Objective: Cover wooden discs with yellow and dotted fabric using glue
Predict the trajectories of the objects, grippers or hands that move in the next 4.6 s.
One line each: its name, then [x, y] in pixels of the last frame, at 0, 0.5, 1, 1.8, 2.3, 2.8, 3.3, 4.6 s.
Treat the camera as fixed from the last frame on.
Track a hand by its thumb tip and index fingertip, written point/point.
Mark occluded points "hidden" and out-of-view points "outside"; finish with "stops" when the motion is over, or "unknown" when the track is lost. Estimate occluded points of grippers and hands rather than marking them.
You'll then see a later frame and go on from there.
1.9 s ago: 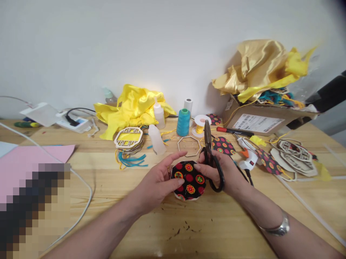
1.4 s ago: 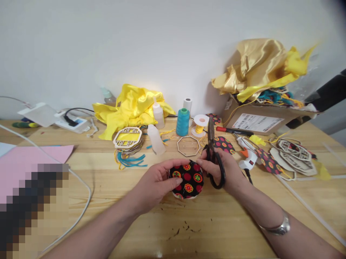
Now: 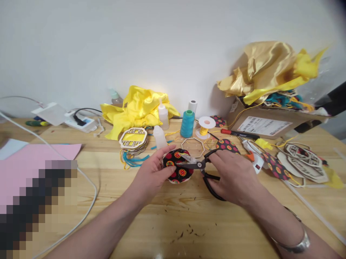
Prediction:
black-handled scissors: [204, 168] [205, 165] [204, 167] [205, 165] [210, 160] [207, 162] [207, 163] [210, 172]
black dotted fabric piece: [178, 165] [179, 167] [180, 167] [180, 168] [181, 168] [183, 170] [184, 170] [197, 193]
plain wooden disc: [178, 168] [179, 168] [180, 169] [180, 169] [181, 169] [182, 171] [183, 172] [195, 195]
left hand: [180, 166]/[177, 146] [182, 167]/[178, 147] [181, 167]/[178, 147] [181, 168]/[178, 148] [182, 169]/[179, 149] [183, 170]/[180, 158] [182, 171]/[186, 162] [192, 194]/[202, 186]
right hand: [208, 171]/[210, 164] [210, 168]/[214, 164] [209, 169]/[213, 164] [210, 167]/[214, 163] [210, 163]/[215, 160] [210, 164]/[214, 160] [208, 165]/[214, 161] [200, 177]/[203, 170]

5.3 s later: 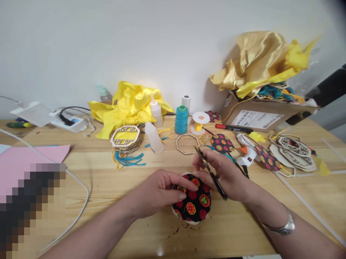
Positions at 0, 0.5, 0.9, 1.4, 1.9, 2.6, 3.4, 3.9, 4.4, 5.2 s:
black-handled scissors: [210, 171] [223, 144] [210, 160] [209, 164] [210, 160] [209, 162] [214, 156] [213, 157] [208, 154] [209, 154]
black dotted fabric piece: [192, 199] [191, 194] [188, 183] [187, 186] [182, 182] [180, 176] [187, 172] [184, 164] [176, 157] [167, 150]
plain wooden disc: [191, 201] [190, 196] [187, 185] [186, 187] [182, 183] [180, 178] [187, 174] [184, 166] [174, 159] [167, 152]
left hand: [189, 197]/[199, 191] [188, 194]/[195, 185] [185, 183]/[191, 175] [189, 180]/[186, 155] [184, 171]/[186, 167] [181, 168]/[184, 162] [180, 165]/[185, 164] [178, 160]/[183, 156] [176, 161]/[180, 157] [167, 155]/[170, 149]
right hand: [196, 173]/[197, 169] [204, 149]/[208, 145] [194, 171]/[199, 164] [194, 172]/[199, 168] [197, 167]/[200, 162] [193, 170]/[198, 163] [195, 160]/[200, 159] [194, 165]/[200, 159] [197, 162]/[206, 157] [213, 155]/[214, 151]

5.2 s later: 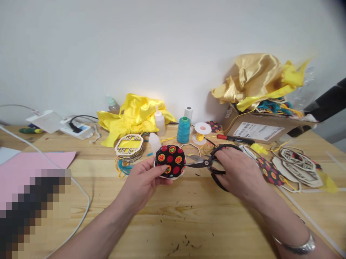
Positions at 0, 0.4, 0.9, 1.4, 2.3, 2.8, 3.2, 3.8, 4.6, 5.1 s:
black-handled scissors: [211, 165] [210, 166] [209, 172] [203, 181] [232, 179] [209, 179] [212, 169] [216, 164] [206, 167] [198, 179]
black dotted fabric piece: [170, 160] [171, 161] [172, 163] [181, 170] [180, 169] [180, 170] [182, 171] [185, 179] [191, 212] [191, 212]
plain wooden disc: [170, 163] [171, 163] [172, 165] [181, 172] [180, 172] [179, 172] [181, 173] [184, 181] [190, 214] [190, 214]
left hand: [170, 165]/[173, 160] [171, 166]/[174, 160] [174, 167]/[176, 163] [183, 175]/[185, 171] [182, 174]/[184, 168] [182, 173]/[184, 167] [182, 174]/[186, 167] [185, 182]/[188, 176] [181, 178]/[183, 177] [178, 170]/[179, 174]
right hand: [215, 166]/[216, 162] [215, 168]/[215, 164] [204, 178]/[212, 175] [205, 179]/[201, 177] [205, 189]/[209, 187] [199, 177]/[204, 177] [196, 170]/[200, 169] [200, 166]/[204, 165] [206, 167]/[209, 164] [201, 173]/[202, 175]

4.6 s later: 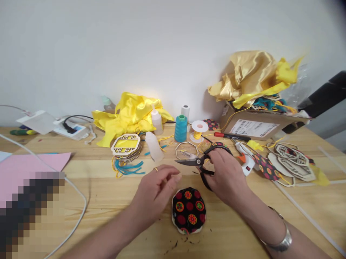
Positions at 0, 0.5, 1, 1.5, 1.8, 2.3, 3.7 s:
black-handled scissors: [203, 165] [195, 177] [198, 171] [197, 172] [196, 176] [227, 150] [275, 197]
left hand: [178, 176]/[180, 175] [175, 168]/[176, 172] [165, 161]/[164, 170] [178, 173]/[177, 175] [181, 177]/[184, 173] [172, 169]/[171, 174] [157, 179]/[157, 178]
right hand: [203, 165]/[206, 162] [199, 171]/[200, 173] [203, 167]/[203, 167] [202, 168]/[202, 169] [200, 170]/[200, 172] [229, 152]/[231, 149] [271, 199]/[275, 206]

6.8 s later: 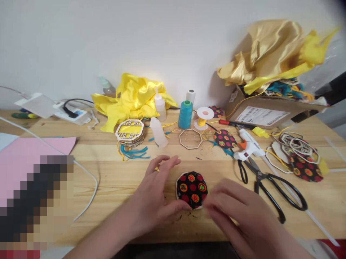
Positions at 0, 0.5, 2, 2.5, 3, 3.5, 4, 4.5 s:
black dotted fabric piece: [192, 189] [192, 189] [190, 175] [190, 175] [190, 176] [191, 175] [190, 172] [198, 168]
left hand: [185, 199]/[179, 159] [188, 213]/[183, 165] [183, 192]/[178, 158] stops

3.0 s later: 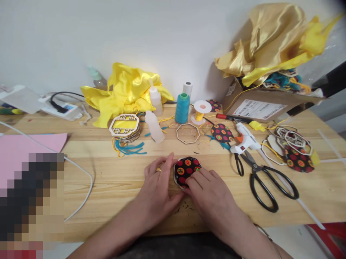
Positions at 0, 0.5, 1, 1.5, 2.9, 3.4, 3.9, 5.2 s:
black dotted fabric piece: [187, 170] [188, 169] [188, 167] [195, 163] [261, 135] stops
thin wooden outline frame: [297, 141] [297, 141] [297, 141] [297, 141] [297, 141] [297, 141] [297, 141] [320, 133]
left hand: [181, 187]/[175, 152] [179, 187]/[174, 152] [181, 185]/[174, 153] [180, 185]/[174, 152] [176, 184]/[173, 153] stops
right hand: [188, 184]/[189, 189] [190, 184]/[188, 191] [193, 178]/[191, 185] [203, 161]/[202, 171] [319, 144]/[314, 145] [313, 151]/[304, 156] [313, 131]/[322, 142] [317, 139]/[319, 138]

